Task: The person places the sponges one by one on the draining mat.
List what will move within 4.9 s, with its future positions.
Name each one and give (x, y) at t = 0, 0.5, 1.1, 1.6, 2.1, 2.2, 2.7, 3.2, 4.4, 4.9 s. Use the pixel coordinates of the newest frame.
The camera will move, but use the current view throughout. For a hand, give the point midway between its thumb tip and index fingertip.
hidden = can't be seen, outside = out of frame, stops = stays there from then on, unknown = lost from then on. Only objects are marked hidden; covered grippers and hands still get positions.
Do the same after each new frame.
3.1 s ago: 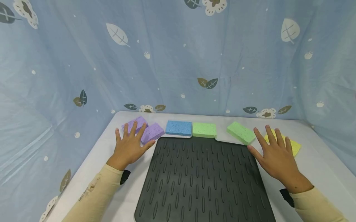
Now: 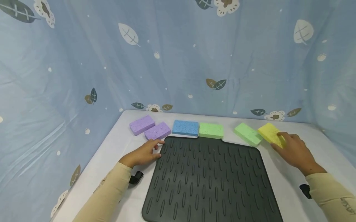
yellow sponge: (273, 135) (249, 134) (224, 138) (207, 143) (189, 144) (187, 144) (181, 146) stops
right hand: (277, 140) (253, 139) (227, 143) (208, 148) (190, 150) (188, 150) (182, 151) (179, 151) (185, 146) (208, 139)

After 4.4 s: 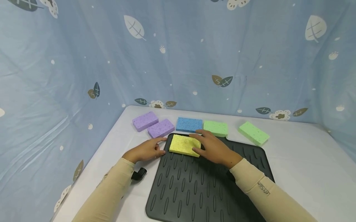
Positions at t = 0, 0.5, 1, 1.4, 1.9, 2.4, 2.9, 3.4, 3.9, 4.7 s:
green sponge: (254, 133) (254, 133) (254, 133) (254, 133) (254, 132) (254, 133) (254, 133) (254, 133) (248, 133) (225, 140)
right hand: (190, 144) (214, 137) (235, 135) (247, 136) (253, 137) (254, 137) (254, 138) (256, 136) (249, 137) (228, 146)

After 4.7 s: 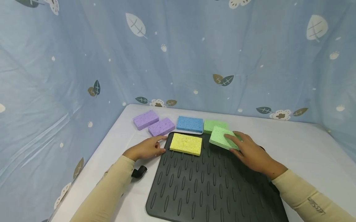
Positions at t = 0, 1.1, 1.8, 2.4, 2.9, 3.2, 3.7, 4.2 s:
green sponge: (225, 139) (218, 148) stops
right hand: (228, 144) (220, 153) (219, 153) (220, 137) (221, 131) (220, 132) (220, 132) (224, 128)

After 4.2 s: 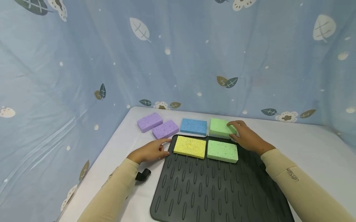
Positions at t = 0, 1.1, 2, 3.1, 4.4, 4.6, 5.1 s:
green sponge: (223, 129) (256, 151) (254, 156) stops
purple sponge: (165, 130) (165, 130) (165, 130) (165, 130) (167, 128) (172, 130) (188, 135)
left hand: (169, 147) (169, 148) (168, 147) (162, 140) (162, 133) (166, 134) (180, 141)
right hand: (229, 131) (263, 157) (274, 159) (274, 169) stops

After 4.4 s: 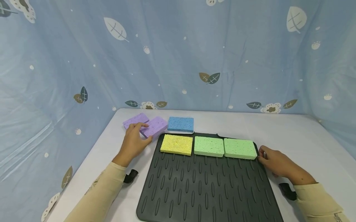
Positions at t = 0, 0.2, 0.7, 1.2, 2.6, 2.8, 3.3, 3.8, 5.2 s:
purple sponge: (154, 128) (158, 129) (174, 133) (208, 153) (246, 183) stops
left hand: (147, 133) (151, 134) (165, 139) (199, 158) (237, 190) (237, 189) (215, 144) (187, 124) (178, 127)

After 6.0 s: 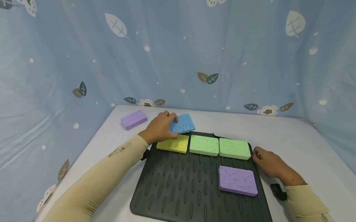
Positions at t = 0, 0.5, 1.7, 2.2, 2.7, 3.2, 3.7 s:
blue sponge: (181, 124) (189, 145) (200, 174) stops
purple sponge: (134, 120) (134, 120) (134, 120) (134, 120) (134, 120) (135, 120) (138, 126)
left hand: (176, 130) (186, 152) (197, 178) (181, 149) (146, 121) (134, 120) (136, 125)

